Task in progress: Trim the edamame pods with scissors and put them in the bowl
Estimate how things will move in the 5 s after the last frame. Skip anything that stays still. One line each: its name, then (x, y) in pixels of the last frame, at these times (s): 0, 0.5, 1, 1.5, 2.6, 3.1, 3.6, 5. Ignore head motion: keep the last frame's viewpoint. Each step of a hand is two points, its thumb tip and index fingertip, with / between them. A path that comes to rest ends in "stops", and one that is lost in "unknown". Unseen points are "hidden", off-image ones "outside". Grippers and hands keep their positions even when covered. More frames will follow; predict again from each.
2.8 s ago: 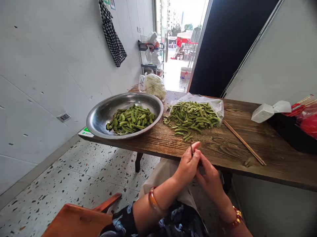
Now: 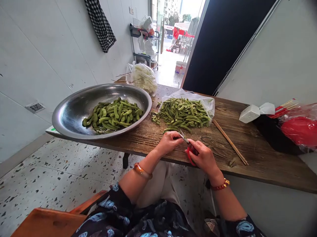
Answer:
left hand: (185, 140)/(185, 142) (186, 142)/(187, 143) (179, 133)/(175, 132) (181, 136)/(179, 136) (179, 134)/(177, 134) (182, 136)/(181, 135) (188, 143)/(185, 144) (177, 137)/(177, 136)

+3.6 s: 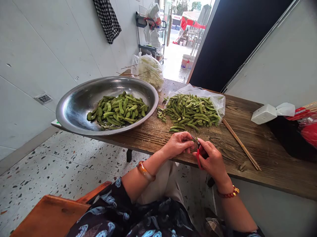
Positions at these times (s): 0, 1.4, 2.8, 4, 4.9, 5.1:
green edamame pod: hidden (184, 132) (192, 137) stops
left hand: (197, 143)/(193, 144) (183, 135)/(183, 134) (199, 141)/(199, 143) (192, 133)/(191, 133) (195, 135)/(192, 138) (194, 135)/(192, 137)

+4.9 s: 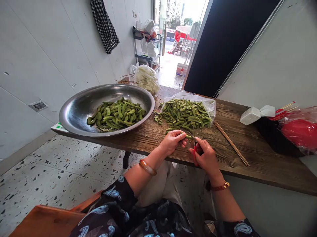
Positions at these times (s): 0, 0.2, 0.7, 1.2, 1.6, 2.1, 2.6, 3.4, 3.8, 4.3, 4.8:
green edamame pod: hidden hidden (179, 138) (179, 133) (184, 137) (184, 138) (176, 133) (180, 136) (178, 132) hidden hidden
left hand: (188, 135)/(186, 138) (188, 134)/(186, 137) (178, 126)/(177, 128) (180, 135)/(180, 134) (189, 140)/(189, 137) (190, 141)/(191, 142) (185, 133)/(182, 132) (189, 138)/(184, 137) (180, 130)/(177, 130) (174, 127)/(173, 128) (177, 131)/(176, 131)

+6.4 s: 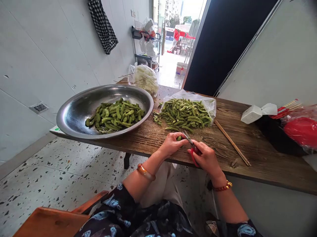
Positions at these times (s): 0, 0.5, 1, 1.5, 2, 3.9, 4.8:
red-handled scissors: (193, 145) (194, 145) (194, 146) (194, 146) (197, 144) (199, 114) (188, 118)
green edamame pod: (180, 138) (176, 134) (178, 137) (179, 137) (174, 135) hidden hidden
left hand: (189, 141)/(189, 142) (180, 133)/(177, 132) (187, 138)/(183, 139) (186, 137)/(183, 139) (179, 128)/(175, 135) (182, 113)/(181, 113) (184, 109)/(184, 110)
right hand: (190, 151)/(190, 141) (190, 150)/(192, 140) (189, 151)/(192, 141) (190, 151)/(191, 141) (194, 149)/(195, 140) (195, 116)/(196, 110) (185, 122)/(186, 113)

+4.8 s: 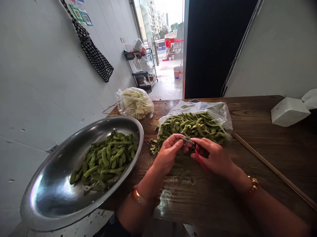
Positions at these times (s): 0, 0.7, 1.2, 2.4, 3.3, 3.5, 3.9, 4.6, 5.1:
red-handled scissors: (195, 147) (195, 148) (194, 147) (196, 147) (203, 142) (201, 143) (201, 144) (201, 143) (196, 150)
small bunch of green edamame pods: hidden hidden hidden hidden hidden hidden hidden (183, 156) (178, 144)
left hand: (185, 141)/(186, 139) (191, 145)/(193, 144) (190, 145)/(189, 148) (183, 142)/(179, 141) (171, 134)/(173, 140) (186, 146)/(188, 144) (184, 149)/(184, 149) (184, 161)/(188, 159) (187, 146)/(185, 143)
right hand: (193, 154)/(191, 141) (191, 158)/(190, 142) (192, 156)/(190, 143) (192, 156)/(191, 141) (198, 148)/(197, 137) (197, 149)/(197, 137) (196, 150)/(196, 138) (196, 150)/(196, 139) (192, 158)/(190, 144)

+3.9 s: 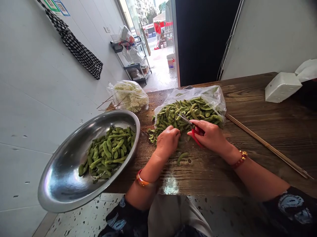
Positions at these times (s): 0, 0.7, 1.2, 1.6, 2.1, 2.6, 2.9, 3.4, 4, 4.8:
red-handled scissors: (194, 128) (193, 127) (189, 133) (189, 134) (189, 134) (186, 134) (189, 130) (190, 129) (187, 133) (187, 133)
small bunch of green edamame pods: hidden (179, 141) (172, 130) (175, 133) (174, 132) (173, 132) (171, 130) (169, 126) (174, 130) (170, 130)
left hand: (179, 134)/(180, 135) (180, 146)/(184, 143) (180, 131)/(179, 128) (185, 134)/(185, 131) (183, 133)/(184, 134) (181, 133)/(183, 133) (179, 130)/(178, 129) (169, 124)/(169, 124) (180, 128)/(179, 132) (177, 127)/(176, 130)
right hand: (189, 133)/(189, 123) (189, 134)/(189, 123) (187, 141)/(184, 129) (185, 144)/(183, 130) (187, 141)/(183, 132) (186, 142)/(182, 134) (186, 138)/(184, 129) (186, 137)/(185, 125) (185, 141)/(184, 129) (185, 139)/(183, 130)

